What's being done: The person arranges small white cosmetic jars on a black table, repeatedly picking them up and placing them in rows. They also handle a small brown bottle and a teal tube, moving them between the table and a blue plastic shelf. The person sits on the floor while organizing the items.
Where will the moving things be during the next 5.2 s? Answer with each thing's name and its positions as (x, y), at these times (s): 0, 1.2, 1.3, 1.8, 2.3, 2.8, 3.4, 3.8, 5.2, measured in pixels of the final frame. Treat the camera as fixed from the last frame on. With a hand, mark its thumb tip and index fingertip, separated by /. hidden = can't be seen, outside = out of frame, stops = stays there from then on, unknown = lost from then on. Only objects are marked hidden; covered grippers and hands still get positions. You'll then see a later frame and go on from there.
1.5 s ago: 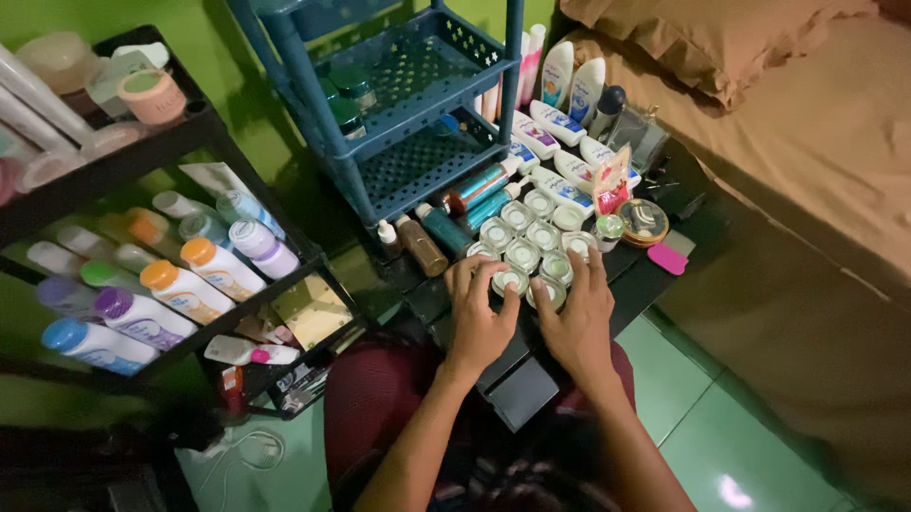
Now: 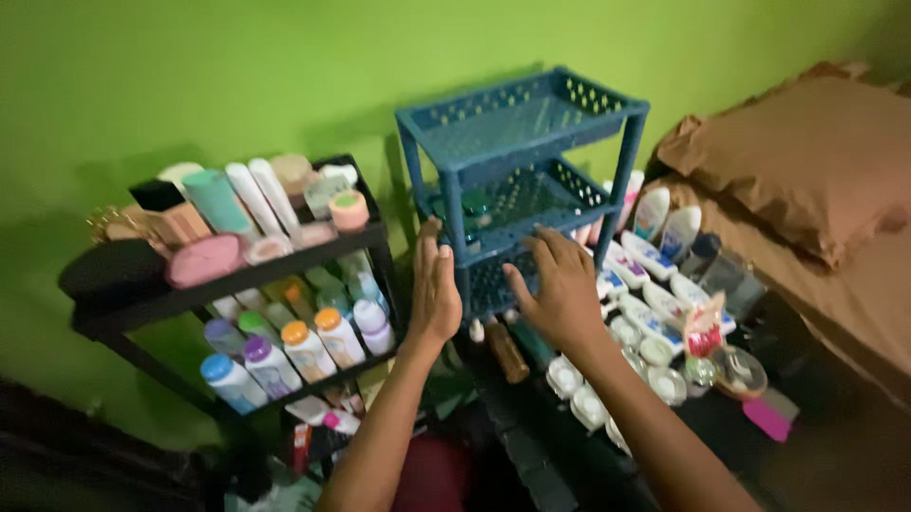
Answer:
green cosmetic jar with clear whitish base: (477, 209) (487, 205) (488, 207) (487, 199) (528, 244) (574, 367) (585, 396) (590, 391) (701, 424)
left hand: (438, 250)/(434, 220) (436, 220)/(445, 206) (433, 221)/(446, 209) (439, 222)/(448, 206) (444, 243)/(433, 215) (542, 377)/(505, 331) (591, 419)/(571, 376) (588, 417)/(579, 373) (589, 415)/(586, 375)
right hand: (510, 271)/(528, 240) (476, 224)/(483, 201) (477, 224)/(484, 202) (485, 211)/(492, 180) (534, 265)/(551, 230) (602, 374)/(577, 360) (620, 400)/(581, 405) (615, 404)/(603, 386) (686, 438)/(721, 429)

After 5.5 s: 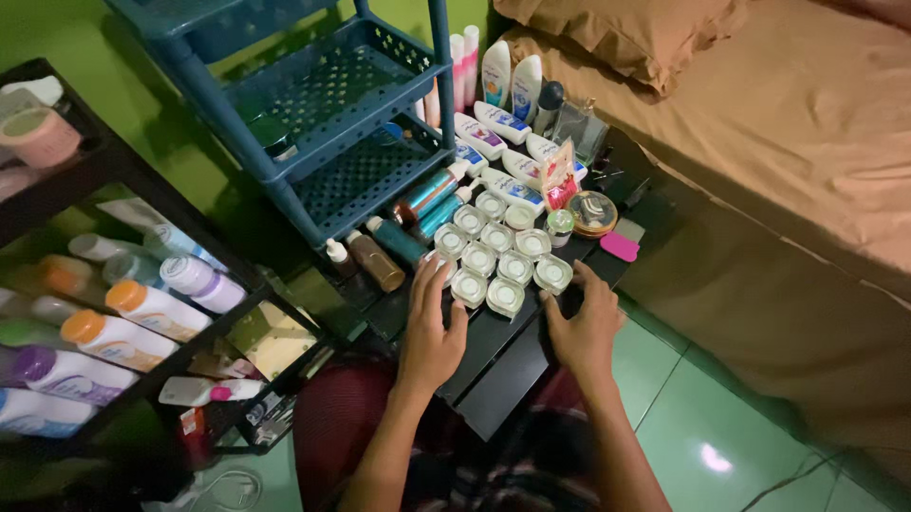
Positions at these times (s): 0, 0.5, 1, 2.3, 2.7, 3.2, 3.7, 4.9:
green cosmetic jar with clear whitish base: (272, 137) (272, 137) (272, 137) (272, 137) (272, 137) (272, 137) hidden (279, 102)
left hand: (459, 302)/(446, 263) (467, 303)/(449, 264) (469, 305)/(448, 264) (459, 298)/(436, 264) (384, 274)/(360, 246) (232, 212)/(206, 176) (210, 165)/(210, 134) (244, 178)/(233, 161)
right hand: (543, 296)/(577, 264) (544, 292)/(574, 266) (507, 308)/(531, 278) (485, 313)/(502, 283) (416, 286)/(425, 251) (310, 195)/(307, 163) (273, 144)/(259, 120) (276, 132)/(278, 75)

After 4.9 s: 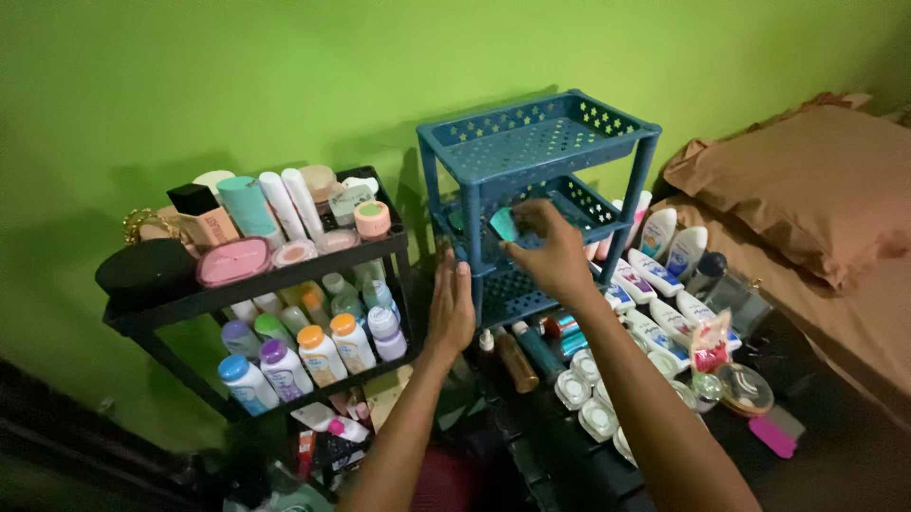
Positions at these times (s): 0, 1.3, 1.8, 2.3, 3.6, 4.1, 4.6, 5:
green cosmetic jar with clear whitish base: (508, 225) (636, 403) (706, 441) (688, 458) stops
left hand: (461, 267)/(448, 250) (620, 441)/(605, 378) (615, 435)/(614, 396) (610, 434)/(606, 395) (676, 469)/(667, 418) (649, 441)/(635, 397) (535, 382)/(513, 344) (472, 330)/(443, 291)
right hand: (502, 245)/(518, 209) (624, 421)/(637, 391) (691, 449)/(720, 431) (673, 472)/(706, 450) (687, 469)/(717, 441) (667, 454)/(696, 429) (555, 401)/(571, 366) (532, 356)/(541, 324)

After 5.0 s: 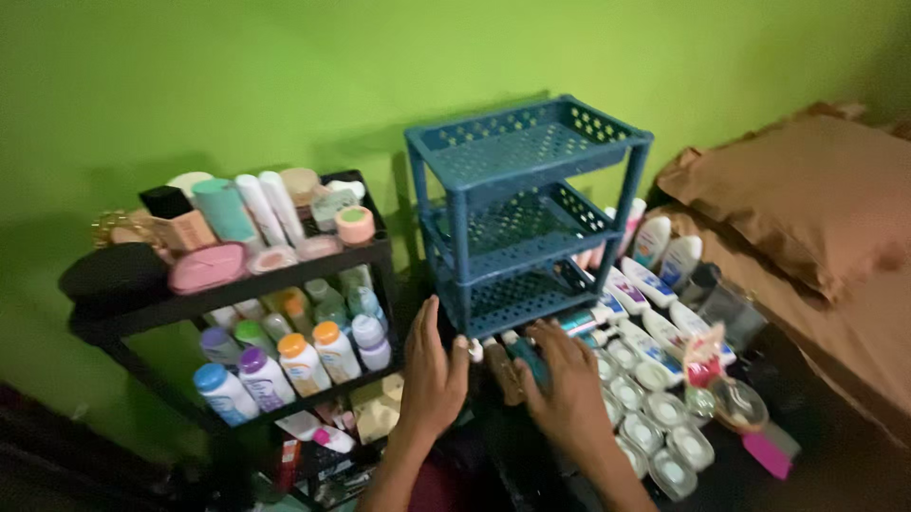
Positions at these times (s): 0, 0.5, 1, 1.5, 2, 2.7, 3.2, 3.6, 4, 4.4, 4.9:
green cosmetic jar with clear whitish base: (446, 223) (446, 223) (446, 223) (479, 235) (525, 251) (598, 393) (567, 409) (564, 424) (567, 427) (569, 430) hidden
left hand: (462, 337)/(432, 296) (434, 267)/(428, 245) (440, 244)/(431, 221) (447, 246)/(432, 217) (461, 284)/(443, 259) (603, 417)/(596, 379) (578, 431)/(572, 394) (571, 443)/(567, 406) (568, 448)/(564, 410) (568, 449)/(563, 409) (628, 404)/(619, 363)
right hand: (523, 365)/(533, 331) (497, 257)/(492, 236) (464, 242)/(470, 227) (453, 241)/(469, 224) (520, 274)/(545, 234) (629, 385)/(605, 423) (627, 392)/(614, 387) (644, 400)/(636, 391) (717, 421)/(717, 411) (693, 430)/(696, 418) (621, 400)/(630, 360)

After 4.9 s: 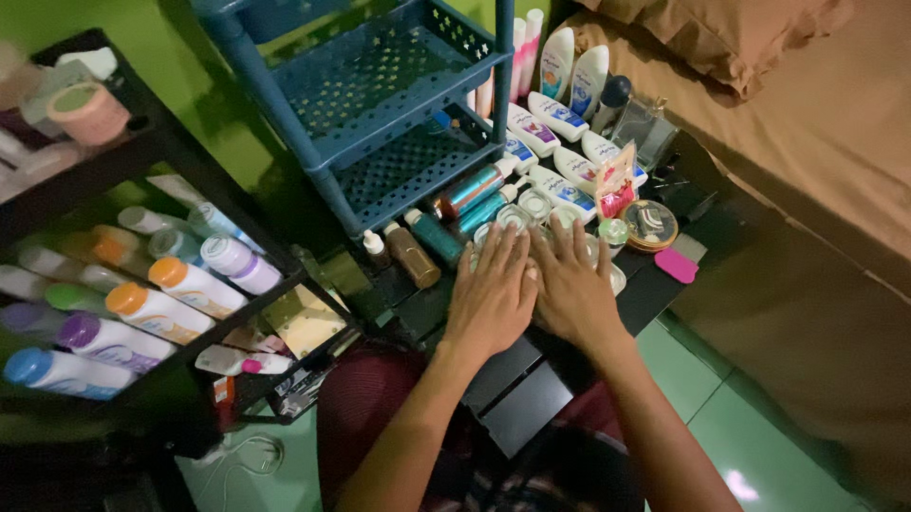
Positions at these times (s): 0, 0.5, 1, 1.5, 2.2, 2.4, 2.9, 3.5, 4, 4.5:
small brown dropper bottle with white cap: (376, 250) (376, 250) (376, 250) (376, 250) (375, 257) (375, 256) (455, 244) (482, 248) (472, 249) (469, 249)
left hand: (532, 271)/(520, 230) (539, 274)/(521, 235) (539, 276)/(521, 237) (394, 265)/(381, 254) (391, 257)/(357, 249) (388, 255)/(361, 249) (469, 252)/(444, 227) (495, 256)/(475, 233) (483, 261)/(465, 234) (480, 263)/(462, 236)
right hand: (530, 268)/(534, 223) (537, 273)/(536, 227) (542, 274)/(546, 234) (503, 270)/(507, 245) (477, 282)/(478, 260) (483, 278)/(488, 256) (489, 243)/(498, 215) (536, 251)/(546, 226) (592, 280)/(598, 257) (590, 284)/(592, 261)

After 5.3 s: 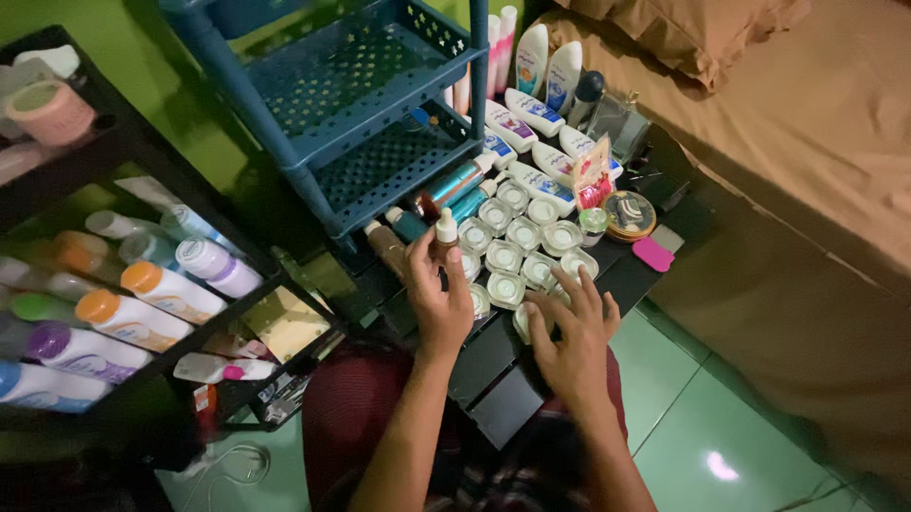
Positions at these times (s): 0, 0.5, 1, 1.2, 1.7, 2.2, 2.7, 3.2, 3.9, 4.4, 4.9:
small brown dropper bottle with white cap: (444, 239) (462, 243) (488, 218) (491, 210) (510, 155) (526, 162) (505, 187) (508, 170) (508, 166) (488, 162) (485, 165)
left hand: (455, 253)/(439, 227) (472, 255)/(453, 232) (492, 237)/(475, 203) (474, 241)/(447, 200) (497, 190)/(477, 155) (515, 192)/(495, 162) (516, 195)/(486, 160) (509, 198)/(486, 164) (503, 196)/(484, 160) (484, 192)/(476, 153) (489, 191)/(471, 155)
right hand: (531, 311)/(531, 297) (527, 295)/(540, 273) (503, 214)/(507, 191) (516, 206)/(517, 184) (542, 152)/(538, 126) (549, 169)/(540, 149) (525, 172)/(503, 168) (531, 175)/(533, 153) (525, 181)/(523, 163) (503, 184)/(505, 158) (508, 188)/(507, 167)

